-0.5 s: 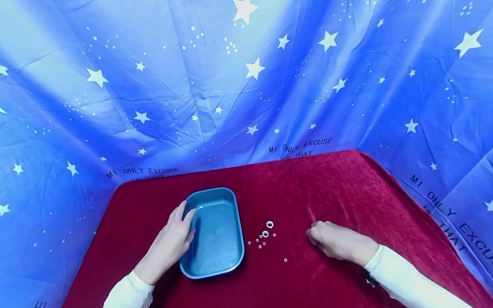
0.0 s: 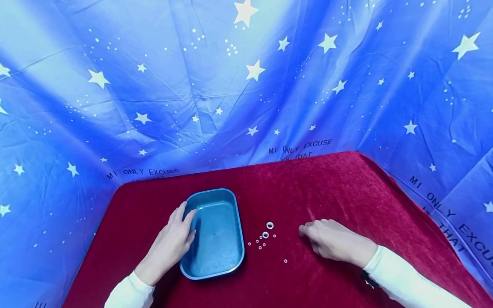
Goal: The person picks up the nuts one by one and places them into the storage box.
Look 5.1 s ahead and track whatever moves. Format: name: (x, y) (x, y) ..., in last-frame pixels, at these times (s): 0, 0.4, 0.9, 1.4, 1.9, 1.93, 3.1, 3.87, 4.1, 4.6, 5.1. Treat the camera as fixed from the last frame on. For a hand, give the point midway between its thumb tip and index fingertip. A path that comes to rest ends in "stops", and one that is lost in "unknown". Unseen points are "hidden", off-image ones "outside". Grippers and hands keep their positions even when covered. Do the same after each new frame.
right hand: (321, 242) (303, 232) (268, 225) (251, 222) (235, 224) (234, 224) (218, 238) (241, 229) (253, 229) (266, 232) (275, 239)

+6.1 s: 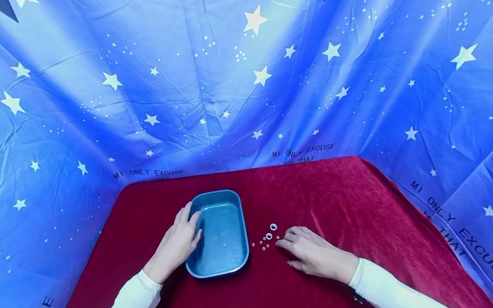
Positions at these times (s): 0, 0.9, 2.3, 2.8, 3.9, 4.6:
right hand: (290, 255) (290, 260) (279, 262) (272, 255) (250, 235) (233, 235)

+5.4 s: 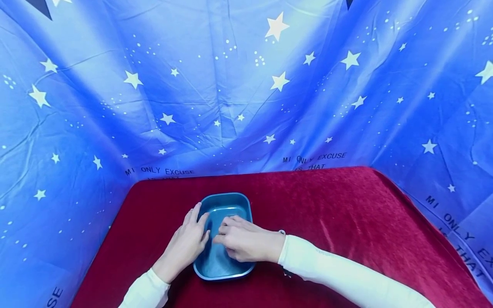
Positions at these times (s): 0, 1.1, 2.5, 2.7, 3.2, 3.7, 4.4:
right hand: (225, 248) (230, 248) (256, 241) (260, 239) (271, 236) (280, 237) (287, 235)

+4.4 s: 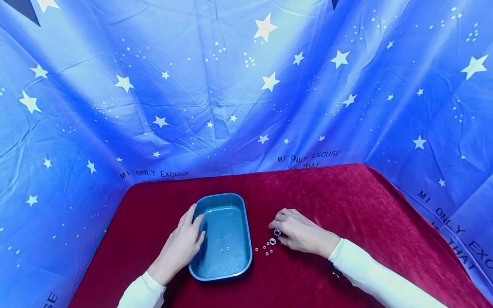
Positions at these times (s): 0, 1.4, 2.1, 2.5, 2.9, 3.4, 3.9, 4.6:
large silver nut: (277, 232) (278, 234) (269, 240) (262, 238) (257, 239) (249, 237) (240, 231) (230, 224)
right hand: (281, 234) (282, 236) (271, 240) (264, 239) (258, 240) (251, 239) (241, 234) (230, 227)

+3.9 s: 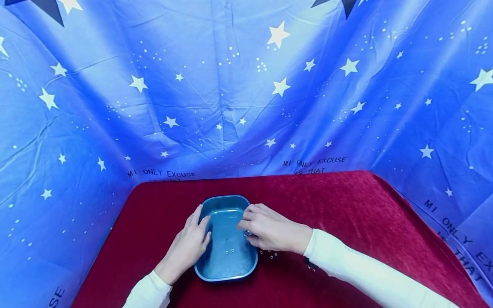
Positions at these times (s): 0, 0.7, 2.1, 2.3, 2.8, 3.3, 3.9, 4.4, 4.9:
large silver nut: (247, 233) (237, 226) (225, 222) (224, 223) (223, 227) stops
right hand: (248, 236) (238, 229) (224, 223) (222, 222) (221, 224) (220, 225) (228, 226) (234, 224) (245, 220)

